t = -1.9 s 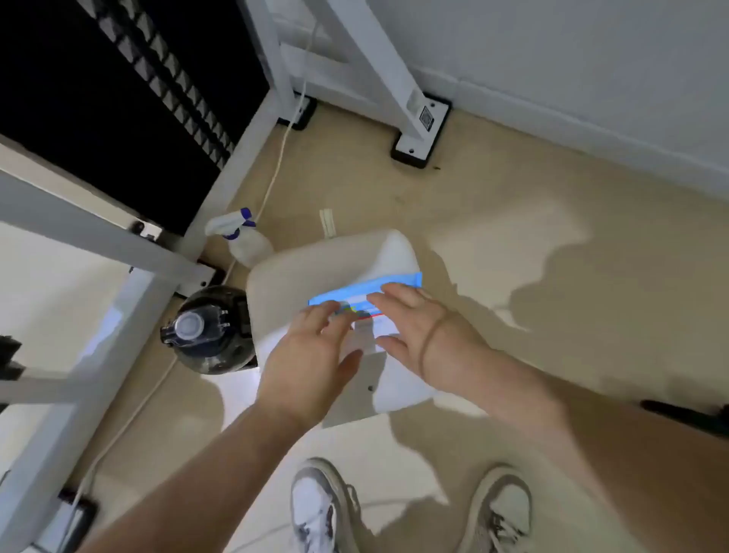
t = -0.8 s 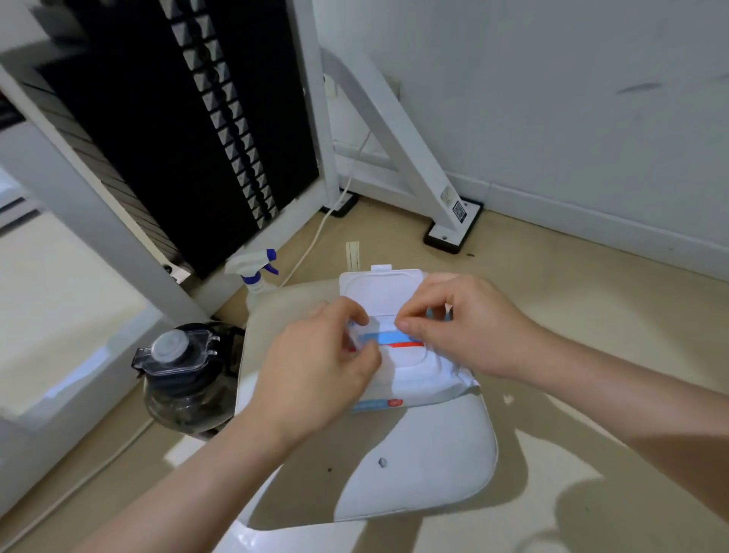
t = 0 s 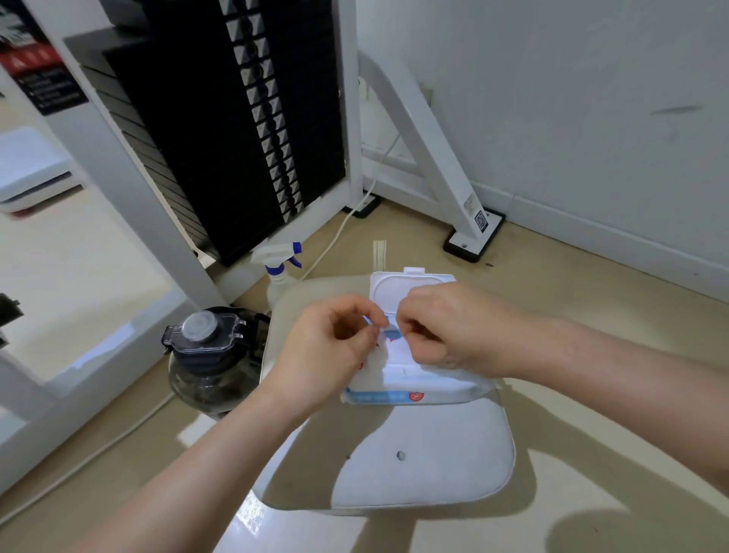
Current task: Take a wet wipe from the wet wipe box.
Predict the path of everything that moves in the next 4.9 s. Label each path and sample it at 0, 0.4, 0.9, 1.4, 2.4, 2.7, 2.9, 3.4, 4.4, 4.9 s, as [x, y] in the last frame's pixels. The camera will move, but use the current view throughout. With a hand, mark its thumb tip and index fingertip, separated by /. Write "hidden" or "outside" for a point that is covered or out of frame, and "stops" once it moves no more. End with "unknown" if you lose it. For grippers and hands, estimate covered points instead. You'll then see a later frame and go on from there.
white wet wipe: hidden [404, 325] [405, 330] [401, 322] [406, 321] [373, 295] [328, 256] [303, 390] [359, 402] [335, 411]
left hand: [371, 331]/[387, 330] [413, 336]/[403, 334] [386, 319]/[394, 331] [385, 306]/[391, 302] [408, 290]/[405, 300] [325, 230]/[334, 248] [271, 168]/[278, 189] [381, 335]/[368, 346] [399, 351]/[417, 343] [378, 365]/[398, 353]
right hand: [420, 334]/[420, 338] [418, 304]/[424, 307] [425, 318]/[421, 328] [417, 338]/[417, 319] [423, 335]/[422, 337] [430, 341]/[442, 353] [427, 342]/[453, 348] [413, 332]/[413, 342] [417, 303]/[399, 283] [423, 361]/[418, 355]

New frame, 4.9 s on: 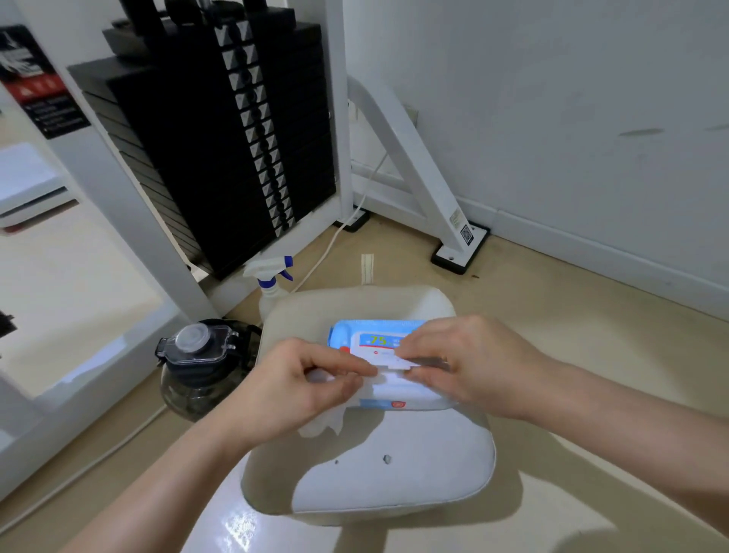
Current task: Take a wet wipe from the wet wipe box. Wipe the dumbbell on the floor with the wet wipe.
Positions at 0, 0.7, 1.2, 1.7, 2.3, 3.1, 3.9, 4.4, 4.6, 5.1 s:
blue and white wet wipe pack: [393, 363] [407, 334] hidden hidden hidden hidden hidden hidden hidden hidden
white wet wipe: [325, 417] [349, 386] hidden hidden hidden hidden hidden hidden hidden hidden
left hand: [365, 372]/[384, 361] [365, 327]/[396, 313] unknown

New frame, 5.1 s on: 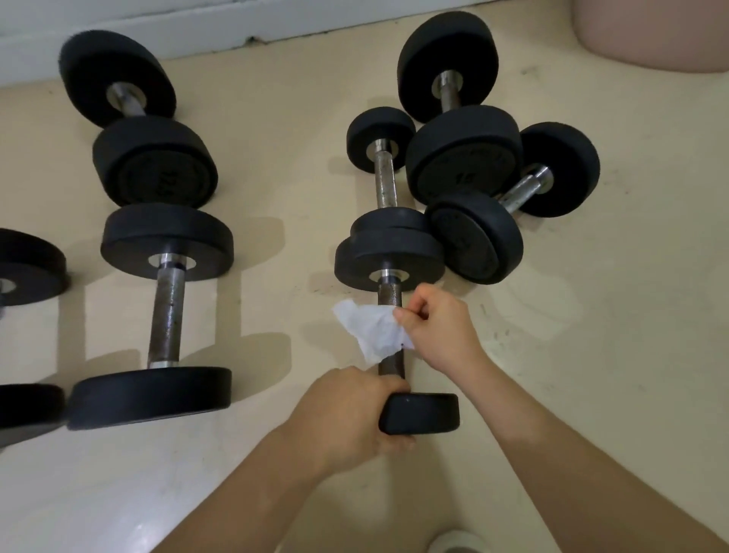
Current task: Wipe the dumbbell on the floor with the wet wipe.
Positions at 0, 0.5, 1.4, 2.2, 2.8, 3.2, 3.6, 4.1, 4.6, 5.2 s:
white wet wipe: [374, 328] [373, 366] [401, 374] [419, 346] [453, 359] [480, 377] [443, 391] [347, 359] [346, 339] [381, 345]
black dumbbell with thin round ends: [391, 336] [408, 387] [408, 387] [408, 387] [408, 387] [501, 386] [445, 385] [352, 391] [345, 391] [394, 390]
left hand: [416, 431]/[410, 393] [421, 406]/[418, 403] [408, 374]/[396, 377] [421, 331]/[414, 336] [455, 371]/[447, 374] [481, 312]/[485, 252] [404, 314]/[403, 282] [327, 359]/[309, 299] [364, 509]/[364, 447] [415, 533]/[423, 472]
right hand: [395, 307]/[408, 318] [397, 359]/[398, 361] [403, 379]/[399, 379] [427, 348]/[430, 352] [447, 380]/[444, 364] [496, 348]/[507, 355] [455, 364]/[462, 375] [364, 346]/[356, 332] [360, 369]/[350, 355] [398, 362]/[388, 354]

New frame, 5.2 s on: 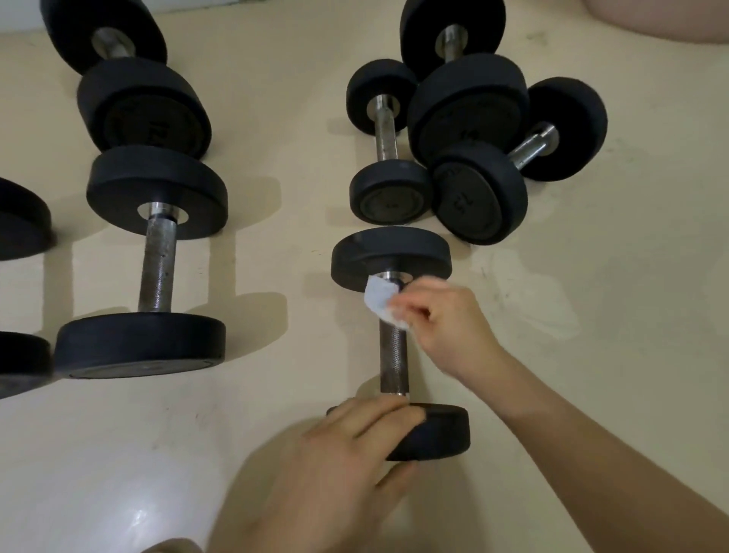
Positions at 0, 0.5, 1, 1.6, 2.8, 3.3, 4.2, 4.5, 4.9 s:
white wet wipe: [382, 299] [422, 324] [444, 364] [487, 314] [550, 378] [511, 353] [451, 305] [449, 281] [450, 356]
black dumbbell with thin round ends: [394, 342] [427, 343] [448, 341] [490, 340] [531, 423] [498, 386] [440, 332] [429, 316] [460, 338]
left hand: [415, 475]/[424, 417] [464, 466]/[475, 408] [445, 469]/[456, 406] [469, 424]/[508, 402] [519, 552]/[528, 493] [416, 453]/[472, 397] [367, 327]/[383, 306] [398, 361]/[382, 310] [394, 399]/[443, 370]
right hand: [399, 315]/[388, 308] [429, 326]/[418, 322] [445, 348]/[437, 350] [490, 308]/[479, 308] [572, 389]/[553, 373] [539, 364]/[523, 347] [459, 326]/[451, 312] [452, 300]/[445, 293] [447, 356]/[439, 344]

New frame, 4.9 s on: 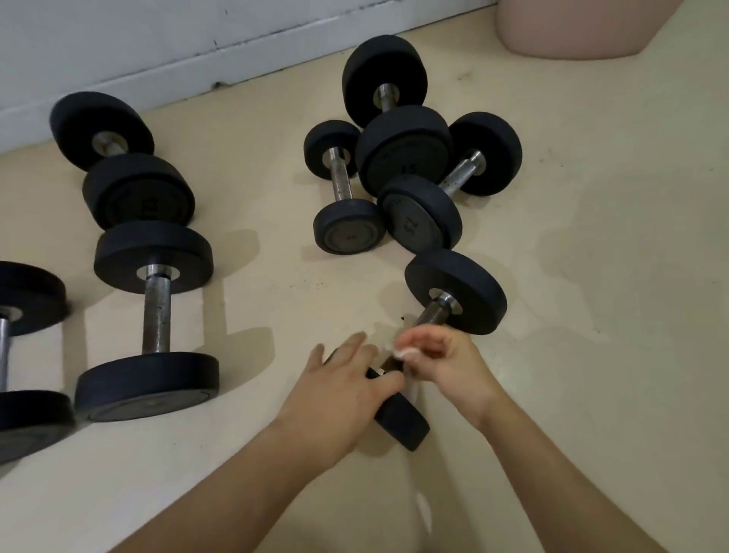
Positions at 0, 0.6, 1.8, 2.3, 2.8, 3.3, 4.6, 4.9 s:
white wet wipe: [406, 355] [318, 333] [150, 339] [151, 306] [149, 375] [143, 323] [148, 310] [138, 358]
black dumbbell with thin round ends: [416, 339] [386, 389] [378, 385] stops
black dumbbell with thicker round ends: [156, 316] [156, 316] [128, 338] [123, 339] [105, 336] stops
left hand: [361, 399]/[399, 367] [301, 455]/[327, 442] [109, 417]/[136, 377] [115, 432]/[134, 380] [104, 343]/[116, 336] [140, 327]/[124, 310] [144, 310]/[144, 305] [138, 362]/[133, 365]
right hand: [404, 356]/[394, 345] [344, 337]/[337, 320] [149, 358]/[141, 355] [157, 303]/[149, 302] [156, 366]/[143, 364] [170, 305]/[172, 307] [156, 304]/[149, 301] [146, 350]/[141, 345]

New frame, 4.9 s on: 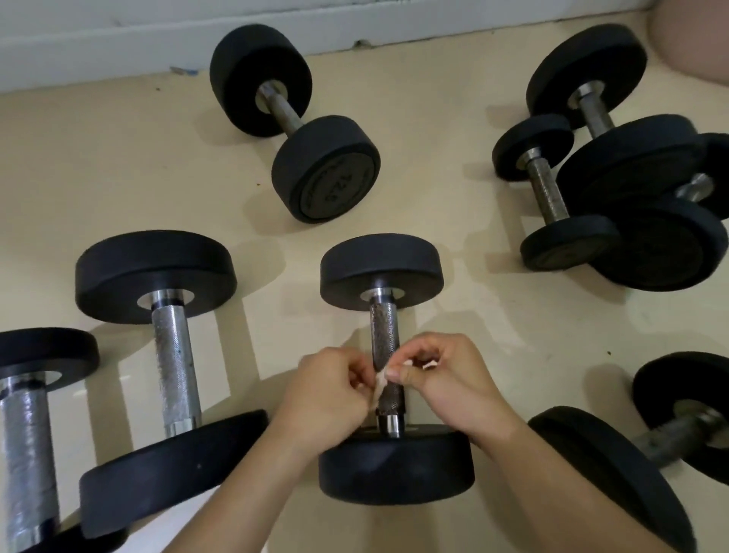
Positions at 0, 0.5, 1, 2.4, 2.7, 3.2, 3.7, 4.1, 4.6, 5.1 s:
white wet wipe: [380, 382] [401, 365] [406, 323] [435, 391] [420, 396] [407, 343] [381, 329] [350, 323] [391, 316] [425, 298]
black dumbbell with thicker round ends: [387, 363] [387, 363] [407, 359] [448, 361] [430, 363] [415, 368] [367, 369] [344, 367] [399, 361] [426, 354]
left hand: [374, 385]/[380, 392] [396, 361]/[403, 360] [416, 414]/[428, 405] [445, 493]/[477, 425] [407, 521]/[429, 431] [393, 508]/[394, 432] [376, 493]/[374, 415] [369, 507]/[359, 448] [492, 493]/[466, 447] [475, 466]/[472, 409]
right hand: [387, 372]/[388, 367] [407, 362]/[408, 360] [402, 311]/[401, 309] [442, 375]/[426, 379] [432, 384]/[418, 387] [419, 345]/[411, 338] [391, 327]/[376, 323] [352, 322]/[351, 319] [390, 312]/[399, 319] [428, 295]/[424, 306]

